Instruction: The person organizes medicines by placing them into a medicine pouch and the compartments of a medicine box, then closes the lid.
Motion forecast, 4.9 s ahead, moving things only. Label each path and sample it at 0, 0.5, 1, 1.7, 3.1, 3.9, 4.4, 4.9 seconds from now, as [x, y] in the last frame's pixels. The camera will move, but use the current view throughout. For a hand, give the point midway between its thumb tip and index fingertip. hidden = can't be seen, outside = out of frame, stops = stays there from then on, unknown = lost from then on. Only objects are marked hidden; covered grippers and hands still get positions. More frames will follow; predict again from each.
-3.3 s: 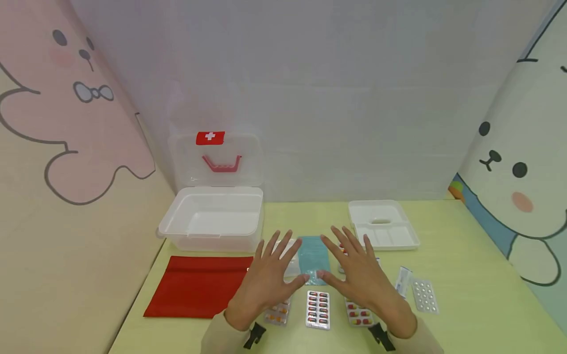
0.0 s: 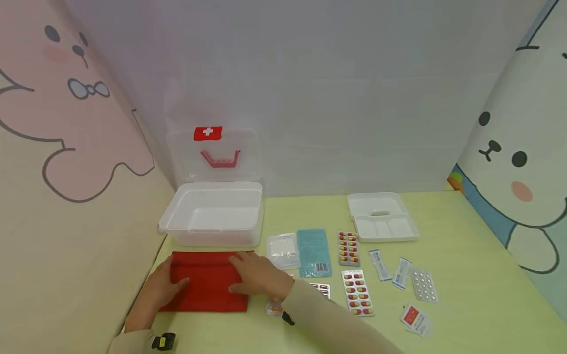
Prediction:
red zippered pouch: [206, 281] [205, 281] [205, 281] [205, 283] [236, 251] [276, 236] [292, 232] [316, 228]
left hand: [179, 268] [175, 272] [174, 272] [163, 274] [182, 242] [219, 231] [238, 232] [254, 229]
right hand: [228, 274] [227, 274] [236, 267] [237, 263] [281, 226] [319, 219] [340, 220] [352, 222]

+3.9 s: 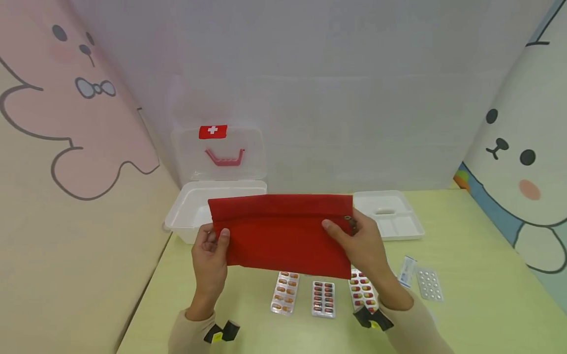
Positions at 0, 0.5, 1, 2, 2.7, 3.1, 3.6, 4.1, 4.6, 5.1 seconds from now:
red zippered pouch: [283, 234] [299, 230] [323, 227] [312, 213] [312, 216] [313, 217] [321, 223] [325, 225] [332, 228] [342, 227]
left hand: [225, 229] [243, 231] [259, 228] [339, 228] [342, 229] [338, 228] [319, 225] [303, 221] [290, 223] [273, 221]
right hand: [325, 218] [346, 219] [359, 221] [341, 229] [346, 229] [347, 230] [355, 232] [366, 231] [377, 230] [394, 225]

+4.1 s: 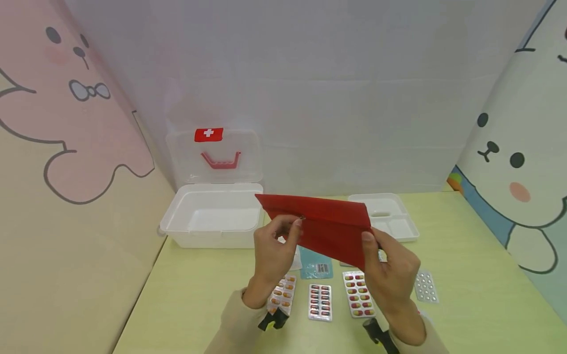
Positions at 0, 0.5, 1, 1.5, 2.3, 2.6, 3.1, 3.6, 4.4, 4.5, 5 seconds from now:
red zippered pouch: [321, 227] [328, 230] [338, 229] [341, 228] [328, 236] [326, 252] [318, 269] [311, 270] [293, 258] [292, 259] [285, 259]
left hand: [300, 224] [286, 225] [269, 224] [264, 223] [280, 233] [296, 266] [308, 276] [305, 271] [290, 257] [289, 257] [285, 261]
right hand: [361, 232] [373, 231] [389, 227] [393, 225] [374, 229] [358, 233] [342, 232] unknown

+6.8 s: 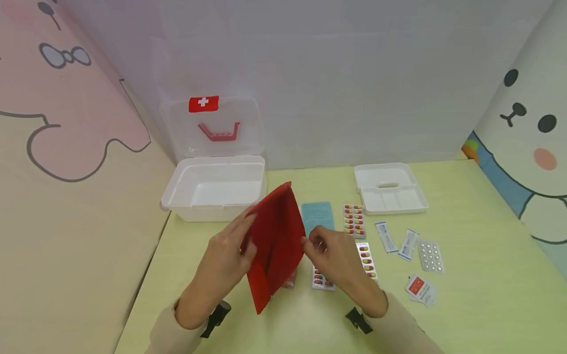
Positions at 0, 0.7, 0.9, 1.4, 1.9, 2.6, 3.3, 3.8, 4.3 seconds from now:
red zippered pouch: [275, 246] [249, 250] [244, 251] [243, 253] [241, 253] [241, 252] [239, 253] [246, 250] [263, 245]
blister pack of orange capsules: [289, 279] [289, 279] [289, 279] [285, 268] [284, 270] [281, 272] [286, 263] [306, 239] [288, 247]
left hand: [252, 228] [230, 232] [225, 233] [223, 234] [221, 235] [220, 234] [219, 235] [226, 232] [249, 226]
right hand: [307, 243] [313, 226] [300, 238] [285, 264] [284, 270] [283, 269] [284, 245] [304, 218] [283, 216]

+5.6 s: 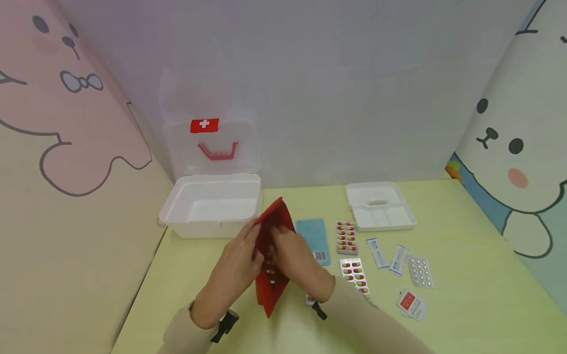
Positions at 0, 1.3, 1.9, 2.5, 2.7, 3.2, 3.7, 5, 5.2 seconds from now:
blister pack of orange capsules: [272, 268] [260, 260] [259, 262] [260, 262] [260, 261] [267, 262] [270, 274] [264, 272] [259, 269]
blister pack of red and green capsules: [312, 299] [312, 285] [312, 285] [315, 283] [315, 269] [296, 239] [274, 245] [257, 259] [250, 255]
left hand: [258, 236] [244, 234] [244, 235] [244, 237] [244, 237] [252, 236] [257, 239] [249, 240] [244, 239]
right hand: [270, 241] [312, 281] [316, 289] [315, 274] [316, 261] [294, 233] [270, 236] [283, 232] [306, 226]

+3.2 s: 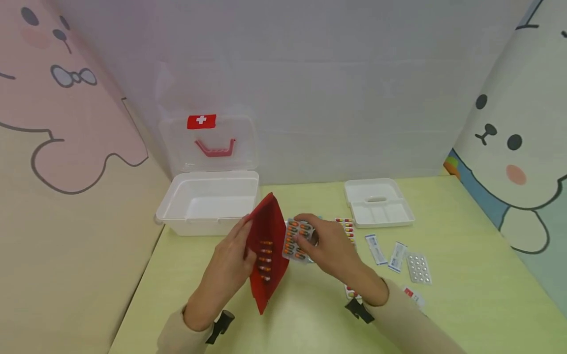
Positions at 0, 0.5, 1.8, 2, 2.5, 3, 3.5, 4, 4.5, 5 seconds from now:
blister pack of orange capsules: [266, 261] [269, 272] [263, 270] [258, 268] [259, 266] [261, 268] [263, 271] stops
blister pack of red and green capsules: [299, 241] [275, 246] [261, 259] [257, 257] [258, 255] [259, 257] [261, 259] stops
blister pack of red and yellow capsules: [352, 291] [352, 291] [352, 291] [352, 291] [352, 291] [341, 271] [341, 271] [340, 271] [335, 261] [311, 225]
right hand: [293, 231] [269, 234] [282, 230] [305, 224] [339, 247] [351, 268] [349, 272] [346, 272] [342, 254] [331, 221]

